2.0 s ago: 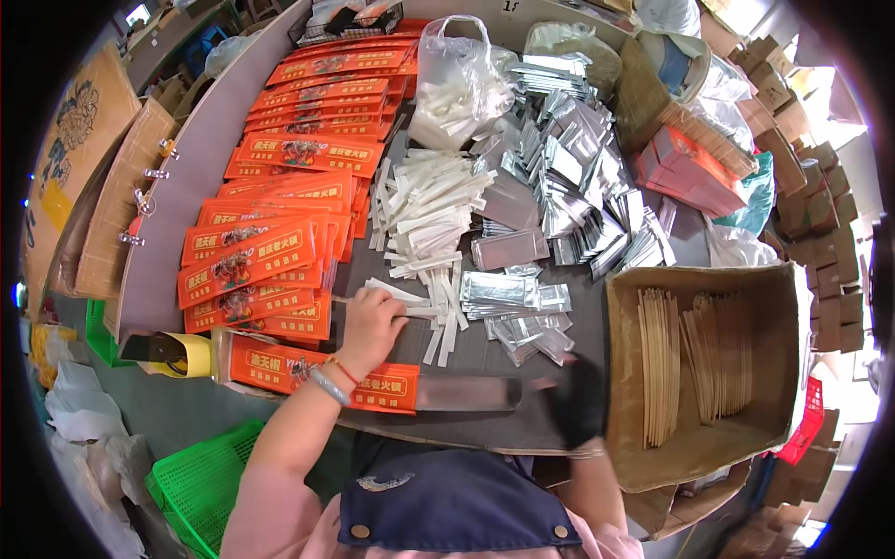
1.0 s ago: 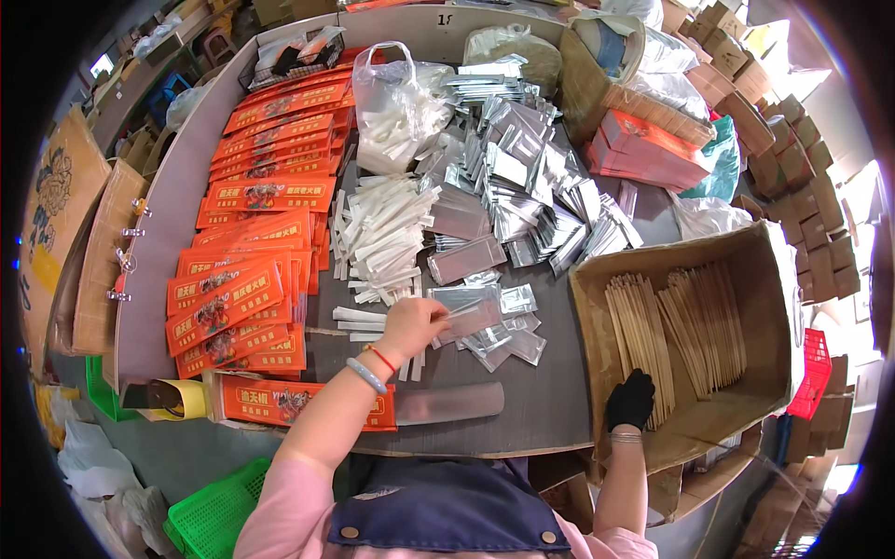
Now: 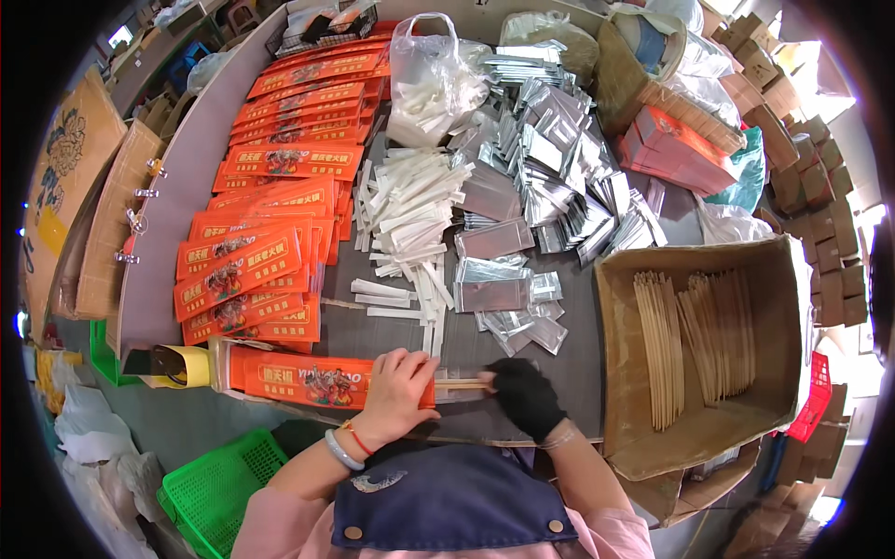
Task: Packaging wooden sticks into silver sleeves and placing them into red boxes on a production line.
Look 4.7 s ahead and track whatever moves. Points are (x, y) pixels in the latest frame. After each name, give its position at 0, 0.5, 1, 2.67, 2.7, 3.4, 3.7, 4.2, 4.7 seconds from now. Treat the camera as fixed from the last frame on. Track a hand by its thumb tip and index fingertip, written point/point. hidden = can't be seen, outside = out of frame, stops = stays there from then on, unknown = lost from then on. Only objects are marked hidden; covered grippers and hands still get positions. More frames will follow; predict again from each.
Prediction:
flat metal guide blade: (461, 389) (468, 381) (512, 353) (448, 394) (430, 392) (459, 388) stops
red printed sleeve: (336, 382) (314, 369) (251, 268) hidden hidden hidden hidden hidden hidden
red printed sleeve: hidden hidden (315, 381) (315, 381) (315, 381) (315, 381) (315, 381) (321, 384) (337, 383)
stack of red printed sleeves: (245, 274) (245, 274) (250, 238) (268, 261) stops
pair of wooden chopsticks: hidden hidden hidden hidden hidden (633, 344) (623, 341) (496, 398) (457, 384)
silver foil packet: (492, 295) (492, 295) (492, 295) (492, 295) (492, 295) (494, 294) (497, 324) (463, 389) (460, 375)
left hand: (429, 411)/(431, 365) (407, 387)/(418, 374) (300, 315)/(261, 243) (413, 393)/(375, 338) (412, 391)/(375, 336) (468, 298)/(466, 292) (471, 343)/(469, 329) (415, 417)/(415, 372) (434, 404)/(438, 360)
right hand: (497, 389)/(495, 372) (475, 402)/(491, 357) (520, 385)/(545, 358) (446, 420)/(456, 379) (431, 418)/(439, 378) (639, 385)/(651, 377) (630, 385)/(640, 379) (508, 408)/(503, 392) (489, 385)/(490, 372)

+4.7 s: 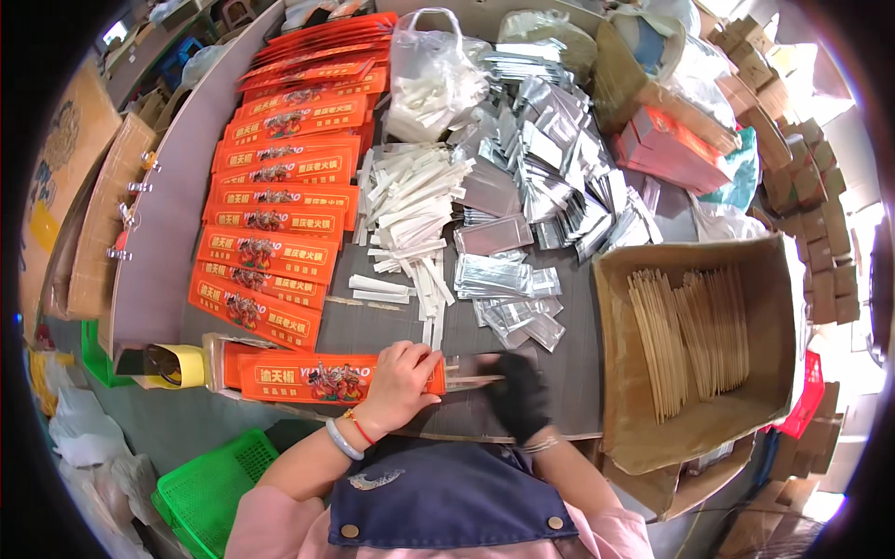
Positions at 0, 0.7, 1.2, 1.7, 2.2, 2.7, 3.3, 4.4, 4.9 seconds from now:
flat metal guide blade: (468, 375) (473, 373) (491, 378) (440, 387) (462, 389) (462, 389) (462, 389) (486, 391) (438, 385)
red printed sleeve: (340, 379) (340, 375) (259, 246) (259, 246) (259, 246) (259, 246) (259, 246) hidden hidden
red printed sleeve: hidden hidden (313, 376) (313, 376) (313, 376) (313, 376) (333, 377) (259, 244) (259, 244)
pair of wooden chopsticks: hidden hidden hidden hidden hidden (646, 320) (464, 384) hidden hidden
silver foil packet: hidden hidden hidden (497, 279) (492, 275) (494, 274) (460, 388) hidden hidden
left hand: (436, 400)/(441, 356) (438, 388)/(457, 356) (406, 379)/(376, 329) (398, 352)/(384, 314) (461, 293)/(461, 284) (476, 297)/(470, 279) (432, 412)/(434, 363) (416, 390)/(378, 336) (410, 391)/(378, 333)
right hand: (490, 382)/(492, 368) (453, 392)/(468, 363) (504, 404)/(526, 367) (461, 398)/(474, 360) (639, 376)/(650, 372) (649, 369)/(655, 361) (493, 390)/(488, 379) (496, 416)/(512, 373) (435, 411)/(447, 372)

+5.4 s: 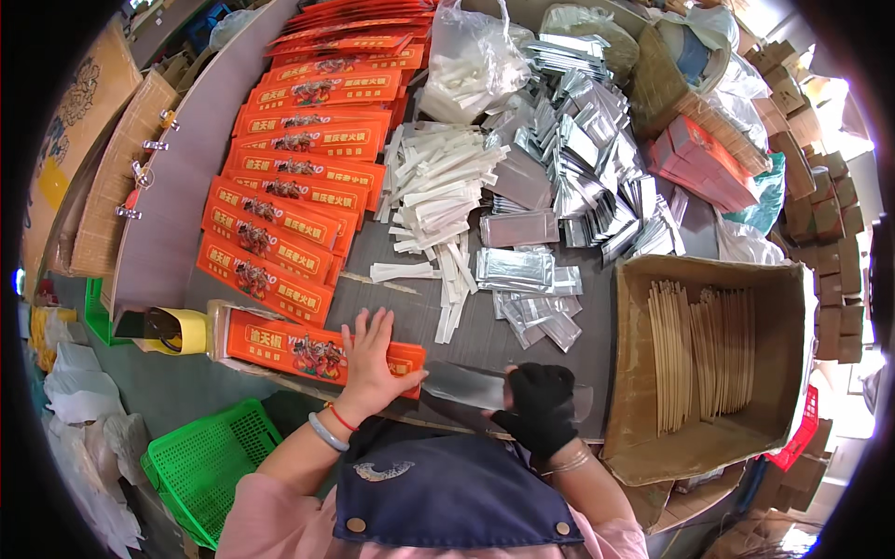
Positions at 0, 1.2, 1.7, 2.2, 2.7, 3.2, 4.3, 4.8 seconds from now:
flat metal guide blade: (482, 390) (459, 386) (474, 380) (474, 380) (474, 380) (474, 380) (518, 348) (496, 384)
red printed sleeve: (324, 356) (324, 356) (324, 356) (324, 356) (324, 356) (328, 356) (308, 273) (267, 232)
pair of wooden chopsticks: hidden hidden hidden (645, 340) (577, 346) (546, 357) hidden hidden
silver foil packet: hidden hidden (514, 269) (517, 267) (484, 377) (470, 375) hidden hidden
white wrapped toothpick: hidden hidden (423, 286) (502, 271) (465, 377) (464, 376) hidden hidden
left hand: (422, 375)/(387, 312) (429, 384)/(397, 318) (410, 291)/(406, 286) (497, 281)/(495, 256) (450, 383)/(450, 370) (421, 392)/(424, 357) (386, 318)/(394, 307) (422, 374)/(388, 321)
right hand: (485, 411)/(505, 370) (451, 411)/(467, 367) (649, 373)/(669, 374) (663, 375)/(662, 373) (615, 376)/(617, 371) (569, 384)/(573, 370) (517, 388)/(545, 353) (508, 412)/(528, 371)

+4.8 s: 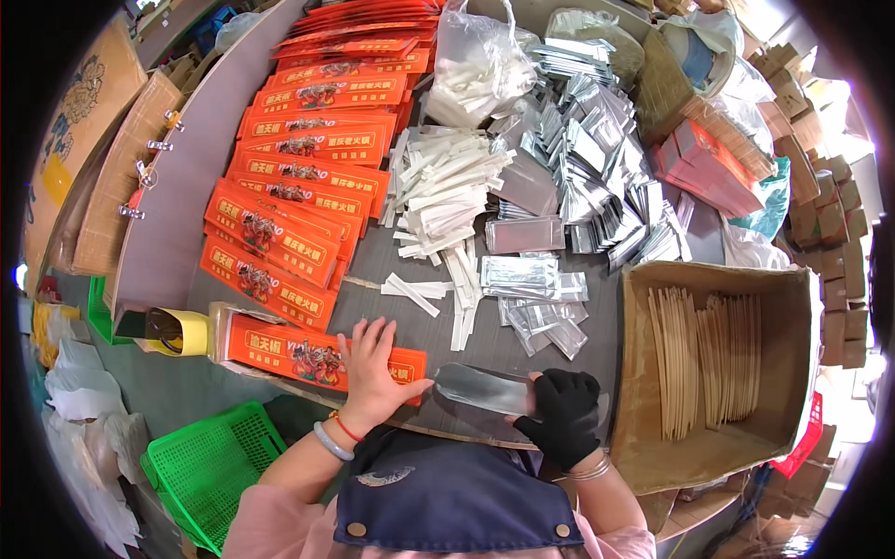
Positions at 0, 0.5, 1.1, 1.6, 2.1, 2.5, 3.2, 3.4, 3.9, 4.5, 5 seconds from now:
flat metal guide blade: (501, 391) (480, 384) (480, 384) (480, 384) (480, 384) (480, 384) (480, 384) (480, 377) (508, 379) (460, 385) (486, 387)
red printed sleeve: (326, 361) (326, 361) (326, 361) (326, 361) (326, 361) (329, 362) (353, 367) (348, 362) (271, 224) stops
pair of wooden chopsticks: hidden hidden hidden (619, 352) (619, 346) (591, 351) (482, 373) hidden hidden hidden hidden
silver foil packet: hidden (513, 274) (516, 273) (515, 324) (479, 384) (480, 382) (483, 372) hidden hidden hidden hidden
white wrapped toothpick: hidden hidden hidden hidden (471, 382) (475, 379) (479, 366) hidden hidden hidden hidden
left hand: (426, 381)/(391, 326) (408, 331)/(408, 294) (492, 296)/(492, 286) (489, 340)/(490, 318) (438, 394)/(443, 369) (425, 393)/(428, 362) (448, 400)/(458, 354) (447, 394)/(462, 363) (420, 375)/(395, 325) (438, 345)/(433, 294) (440, 306)/(438, 304)
right hand: (512, 420)/(533, 378) (538, 372)/(572, 338) (646, 371)/(667, 373) (621, 401)/(632, 399) (630, 398)/(636, 396) (589, 403)/(599, 396) (507, 383)/(509, 369) (466, 399)/(486, 359) (523, 411)/(549, 372) (477, 401)/(500, 360) (635, 407)/(646, 400)

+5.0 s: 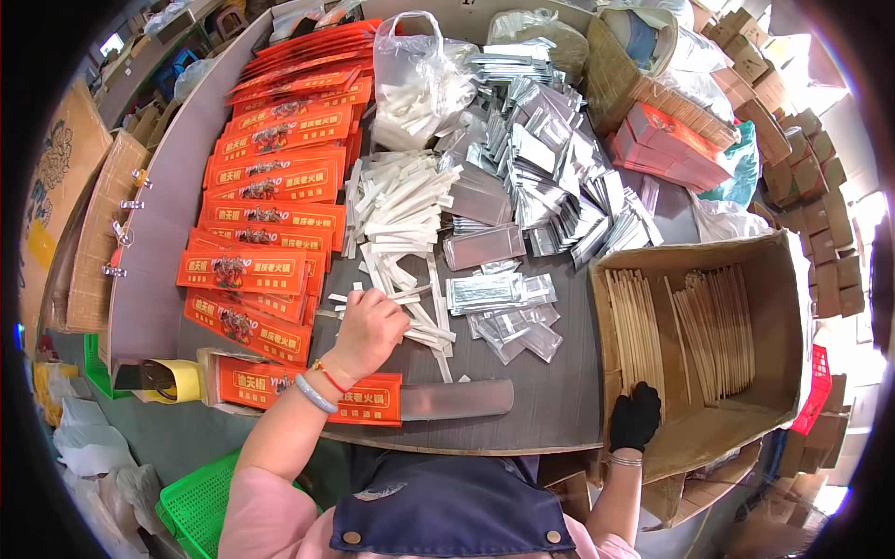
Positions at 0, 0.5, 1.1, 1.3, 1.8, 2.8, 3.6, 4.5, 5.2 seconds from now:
flat metal guide blade: (453, 400) (453, 400) (453, 400) (453, 400) (480, 377) (430, 404) (449, 405) (449, 405) (462, 394)
red printed sleeve: (308, 391) (308, 391) (314, 401) (323, 398) (285, 333) (238, 276) stops
red printed sleeve: hidden hidden hidden hidden (306, 394) (306, 394) (306, 394) (313, 399) (297, 372)
pair of wooden chopsticks: hidden (625, 353) (476, 407) (476, 391) hidden hidden hidden hidden hidden
pair of wooden chopsticks: hidden hidden hidden hidden hidden hidden (630, 351) (471, 406) hidden
silver foil packet: (482, 292) (485, 295) (455, 400) (455, 400) hidden hidden hidden hidden hidden
silver foil packet: hidden hidden hidden hidden hidden (483, 296) (492, 302) (455, 403) hidden
white wrapped toothpick: (406, 298) (422, 347) (446, 410) (446, 410) (446, 410) hidden hidden hidden hidden
left hand: (408, 329)/(406, 327) (475, 306)/(471, 284) (416, 430)/(415, 386) (427, 421)/(427, 379) (367, 368)/(377, 353) (398, 365)/(379, 320) (467, 311)/(462, 295) (409, 430)/(408, 385) (391, 399)/(402, 386)
right hand: (624, 397)/(635, 389) (625, 401)/(631, 398) (506, 411)/(503, 398) (509, 395)/(512, 385) (497, 410)/(518, 370) (452, 420)/(465, 374) (637, 394)/(642, 391) (506, 414)/(502, 402) (476, 422)/(490, 381)

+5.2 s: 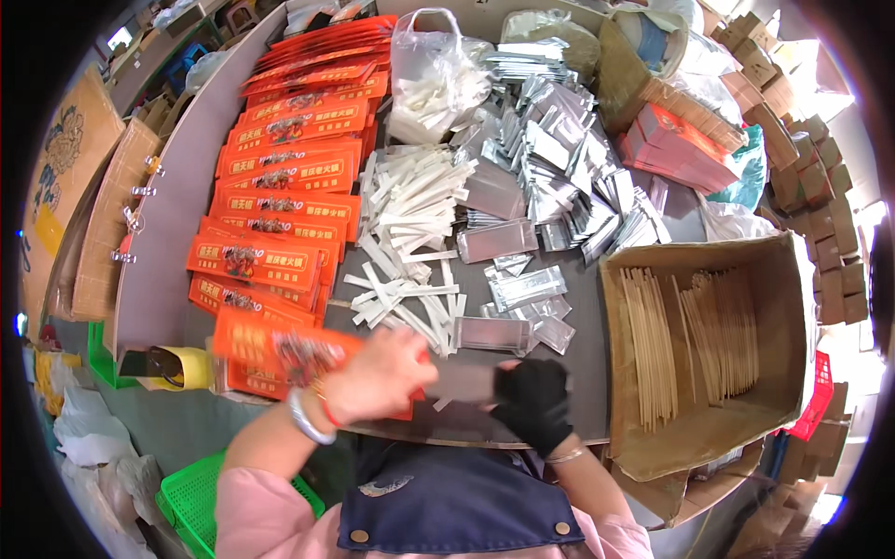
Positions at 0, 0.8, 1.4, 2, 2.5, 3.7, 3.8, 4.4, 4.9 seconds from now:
flat metal guide blade: (475, 383) (435, 393) (491, 391) (491, 391) (491, 391) (450, 394) (463, 394) stops
red printed sleeve: (310, 356) (253, 291) (253, 291) (253, 291) (253, 291) hidden hidden hidden hidden
red printed sleeve: hidden (318, 378) (318, 378) (318, 378) (347, 381) (251, 271) stops
pair of wooden chopsticks: hidden hidden (635, 347) (525, 375) (460, 380) hidden hidden hidden hidden
pair of wooden chopsticks: hidden hidden hidden hidden hidden hidden hidden (634, 341) (592, 333)
silver foil packet: (492, 334) (492, 334) (493, 334) (464, 394) hidden hidden hidden hidden hidden
silver foil packet: hidden hidden hidden (528, 286) (528, 286) (528, 286) (528, 286) (529, 283) (502, 353)
left hand: (404, 387)/(415, 374) (415, 382)/(394, 332) (460, 321)/(460, 316) (430, 407)/(431, 376) (439, 409)/(447, 365) (402, 339)/(387, 310) (398, 313)/(391, 299) (509, 302)/(504, 285) (474, 359)/(469, 348)
right hand: (487, 413)/(502, 372) (433, 418)/(444, 373) (633, 393)/(644, 390) (587, 399)/(585, 384) (462, 406)/(468, 378) (485, 397)/(500, 361) (570, 374)/(592, 356) (637, 390)/(646, 386) (624, 377)/(627, 365)

